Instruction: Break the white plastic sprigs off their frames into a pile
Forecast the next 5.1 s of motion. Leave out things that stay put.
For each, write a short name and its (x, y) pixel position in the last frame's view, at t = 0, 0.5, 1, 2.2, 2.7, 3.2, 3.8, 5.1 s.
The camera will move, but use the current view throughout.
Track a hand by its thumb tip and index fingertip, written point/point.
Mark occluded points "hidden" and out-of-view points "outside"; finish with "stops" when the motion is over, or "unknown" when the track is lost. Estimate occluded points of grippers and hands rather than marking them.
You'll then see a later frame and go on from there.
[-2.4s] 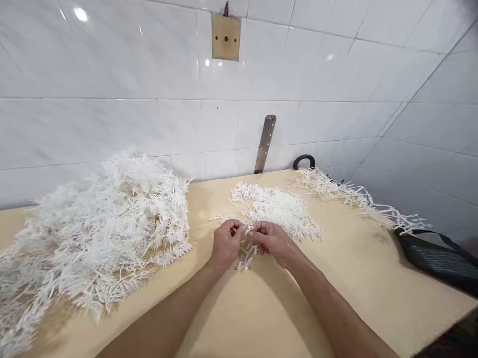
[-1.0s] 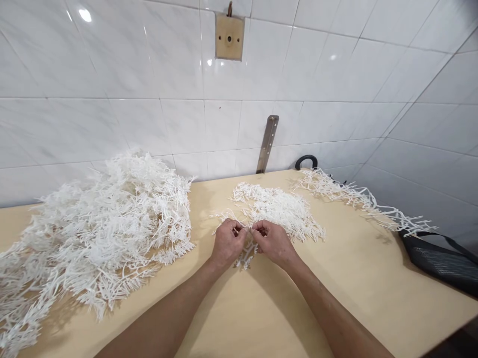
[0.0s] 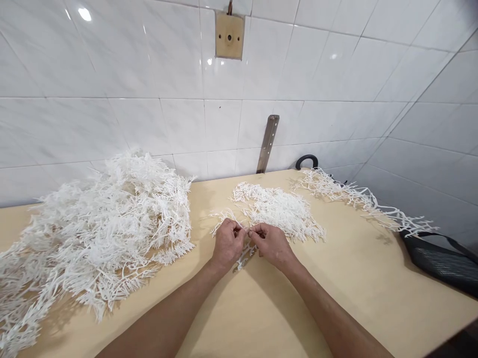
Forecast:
left hand: (245, 228)/(242, 235) (245, 225)/(242, 233) (248, 223)/(243, 237) (248, 225)/(245, 235) (247, 228)/(247, 234) (246, 222)/(243, 230) (246, 223)/(242, 230) (243, 218)/(238, 228)
right hand: (251, 233)/(250, 237) (258, 232)/(257, 233) (266, 220)/(266, 224) (253, 235)/(253, 237) (248, 229)/(250, 236) (245, 229)/(244, 233) (247, 228)/(249, 233) (247, 233)/(249, 235)

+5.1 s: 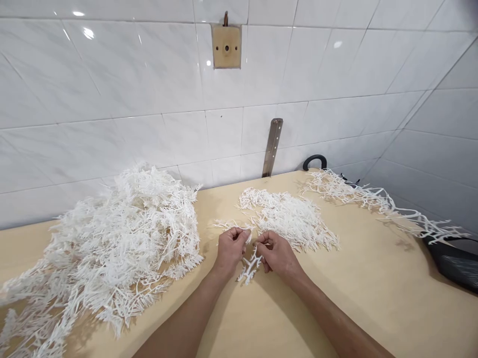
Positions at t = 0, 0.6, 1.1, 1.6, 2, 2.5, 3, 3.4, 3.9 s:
nearly stripped white plastic frame: (251, 262) (252, 261) (250, 264) (245, 257) (235, 261) (241, 266) (245, 271) (249, 274) (254, 278)
small pile of loose white sprigs: (290, 218) (290, 218) (290, 218) (290, 218) (281, 218) (265, 222) (269, 223) stops
left hand: (251, 230)/(247, 240) (256, 233)/(252, 241) (258, 236)/(254, 243) (244, 227)/(240, 235) (241, 225)/(236, 231) (258, 233)/(248, 239) (262, 237)/(252, 242) (264, 238)/(254, 243) (270, 241)/(260, 247)
right hand: (256, 244)/(258, 245) (254, 238)/(256, 247) (255, 241)/(257, 250) (273, 227)/(274, 231) (304, 214)/(313, 206) (274, 224)/(274, 216) (293, 213)/(301, 202) (323, 210)/(327, 208) (290, 205)/(289, 202)

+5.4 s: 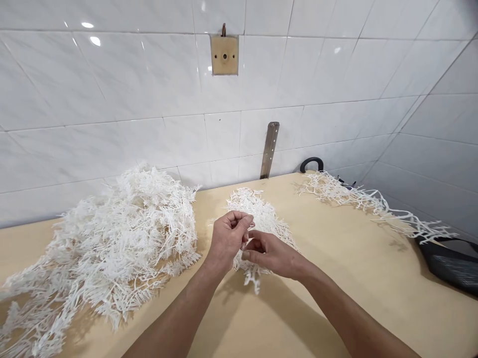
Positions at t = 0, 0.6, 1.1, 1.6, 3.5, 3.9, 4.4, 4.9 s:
nearly stripped white plastic frame: (250, 271) (249, 278) (264, 247) (272, 240) hidden hidden hidden hidden
white plastic frame full of sprigs: hidden hidden hidden hidden hidden (188, 226) (205, 211) (244, 188)
single white plastic sprig: hidden (214, 324) (214, 324) (226, 320) hidden hidden hidden hidden
left hand: (254, 217)/(251, 224) (270, 234)/(268, 237) (237, 228)/(240, 226) (220, 332)/(219, 327) (168, 223)/(172, 221) (190, 255)/(198, 246) (176, 252)/(186, 245) (173, 245)/(181, 239)
right hand: (245, 256)/(244, 252) (236, 256)/(252, 259) (256, 229)/(261, 245) (263, 224)/(264, 238) unknown

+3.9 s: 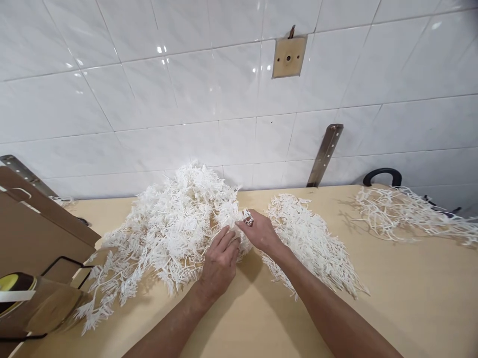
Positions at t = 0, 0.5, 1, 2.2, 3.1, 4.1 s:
white plastic frame full of sprigs: (233, 221) (252, 209) (303, 192) (355, 205) (349, 211) (265, 247)
left hand: (234, 248)/(242, 241) (221, 242)/(229, 238) (218, 236)/(224, 231) (243, 227)/(241, 232) (244, 226)/(250, 227) (273, 221)/(277, 216)
right hand: (238, 219)/(245, 223) (278, 186)/(272, 191) (326, 171)/(317, 176) (400, 164)/(387, 175) (376, 174)/(367, 183) (282, 200)/(273, 205)

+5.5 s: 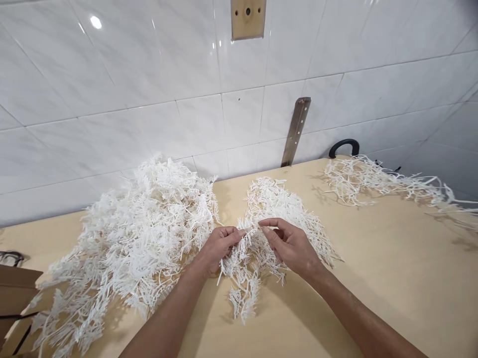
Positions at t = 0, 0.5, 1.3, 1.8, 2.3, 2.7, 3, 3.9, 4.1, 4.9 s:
white plastic frame full of sprigs: (243, 266) (245, 265) (246, 267) (245, 267) (246, 266) (248, 267) (249, 267) (251, 269) stops
left hand: (247, 231)/(234, 245) (250, 234)/(241, 243) (256, 236)/(248, 248) (256, 238)/(250, 243) (256, 237)/(249, 245) (256, 234)/(243, 246) stops
right hand: (264, 230)/(260, 227) (263, 232)/(261, 232) (260, 234)/(258, 238) (259, 231)/(259, 241) (262, 236)/(258, 239) (265, 234)/(259, 232) (263, 233)/(257, 232) (260, 237)/(257, 238) (261, 236)/(258, 238) (278, 223)/(277, 224)

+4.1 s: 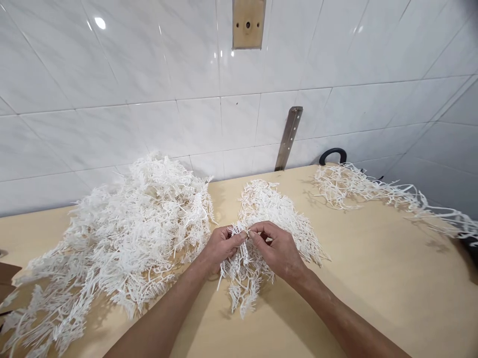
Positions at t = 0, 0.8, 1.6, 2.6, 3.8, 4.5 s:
right hand: (254, 233)/(251, 236) (270, 221)/(269, 223) (258, 232)/(253, 235) (253, 235)/(249, 235) (253, 239)/(253, 246) (254, 238)/(252, 243)

